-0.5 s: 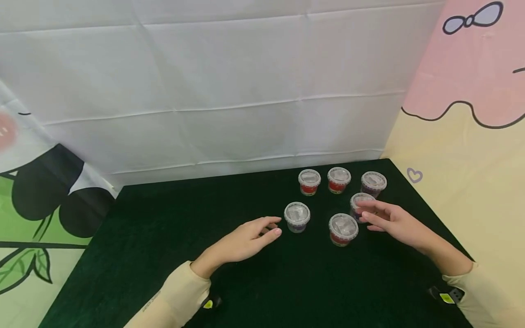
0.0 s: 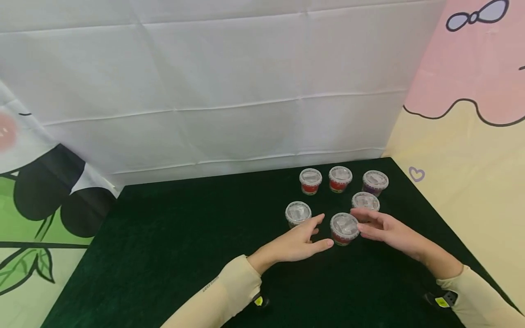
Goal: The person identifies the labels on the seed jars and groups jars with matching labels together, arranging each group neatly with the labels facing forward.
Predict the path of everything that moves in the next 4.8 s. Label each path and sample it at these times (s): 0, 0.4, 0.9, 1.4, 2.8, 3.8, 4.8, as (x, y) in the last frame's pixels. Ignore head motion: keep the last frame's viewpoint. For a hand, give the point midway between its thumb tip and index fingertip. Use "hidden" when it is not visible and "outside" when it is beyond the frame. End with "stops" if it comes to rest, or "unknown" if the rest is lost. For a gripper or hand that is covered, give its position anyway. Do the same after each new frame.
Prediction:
seed jar with red label: (344, 230) (345, 229) (345, 229) (344, 229) (273, 193) (256, 181) (257, 180)
left hand: (320, 225) (329, 225) (332, 224) (331, 225) (258, 179) (241, 169) (239, 168)
right hand: (347, 218) (343, 223) (341, 224) (340, 225) (276, 180) (260, 167) (258, 168)

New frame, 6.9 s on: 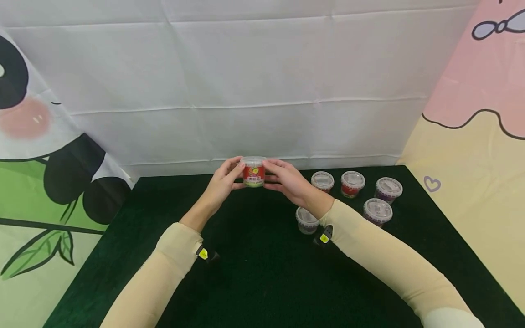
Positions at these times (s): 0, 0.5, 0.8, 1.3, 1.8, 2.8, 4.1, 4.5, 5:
seed jar with red label: (253, 172) (229, 178) (226, 184) stops
left hand: (237, 161) (213, 171) (210, 178) (209, 180) (209, 181) (208, 177) (288, 197) (295, 206) (298, 212)
right hand: (256, 162) (231, 172) (228, 179) (227, 184) (226, 184) (228, 184) (302, 203) (305, 209) (307, 212)

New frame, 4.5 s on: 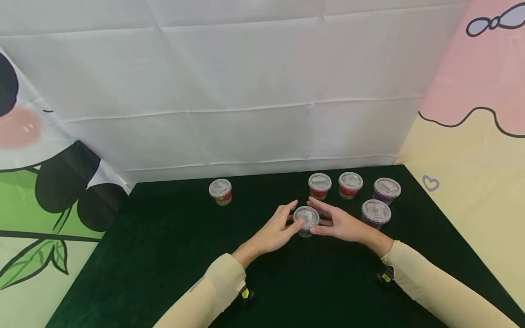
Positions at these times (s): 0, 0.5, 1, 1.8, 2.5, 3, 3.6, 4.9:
seed jar with purple label: (306, 221) (306, 221) (306, 221) (298, 219) (269, 210) (263, 205) stops
left hand: (293, 209) (295, 215) (295, 216) (287, 212) (255, 201) (246, 188) stops
right hand: (302, 212) (304, 214) (303, 215) (296, 210) (270, 198) (265, 193) stops

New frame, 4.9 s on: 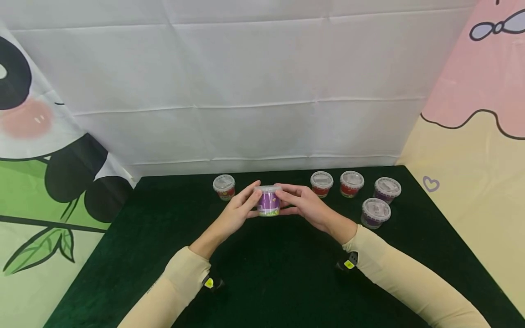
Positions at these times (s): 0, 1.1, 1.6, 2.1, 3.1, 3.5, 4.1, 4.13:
seed jar with purple label: (268, 200) (270, 201) (268, 198) (267, 199) (258, 195) (239, 197) (218, 218) (218, 218)
left hand: (253, 186) (254, 186) (251, 186) (251, 186) (242, 183) (223, 185) (203, 203) (202, 203)
right hand: (270, 189) (270, 188) (272, 186) (268, 186) (260, 183) (241, 186) (218, 205) (218, 206)

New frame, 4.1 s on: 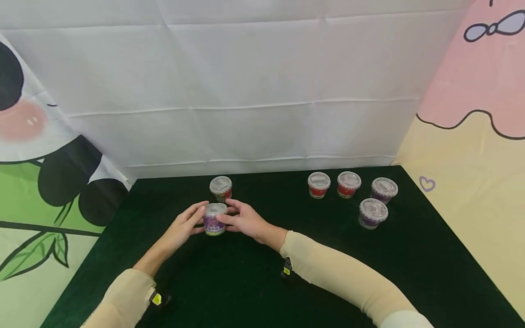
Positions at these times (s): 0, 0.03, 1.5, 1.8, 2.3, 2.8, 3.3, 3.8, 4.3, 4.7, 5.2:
left hand: (199, 205) (199, 205) (200, 218) (201, 218) (201, 218) (201, 218) (200, 217) (225, 204) (291, 191) (335, 196) (356, 201)
right hand: (215, 207) (215, 208) (212, 221) (212, 221) (212, 221) (212, 221) (213, 221) (243, 204) (316, 187) (355, 189) (370, 195)

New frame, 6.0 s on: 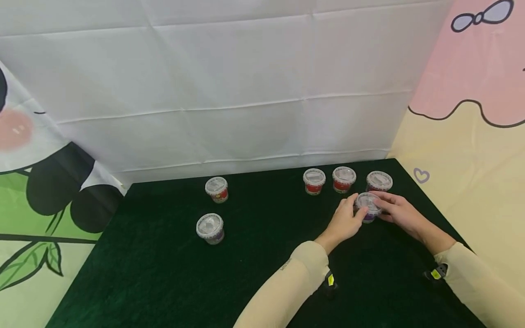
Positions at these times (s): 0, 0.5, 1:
seed jar with purple label: (367, 208) (368, 207) (356, 197)
left hand: (354, 200) (354, 200) (341, 187)
right hand: (363, 195) (363, 195) (353, 182)

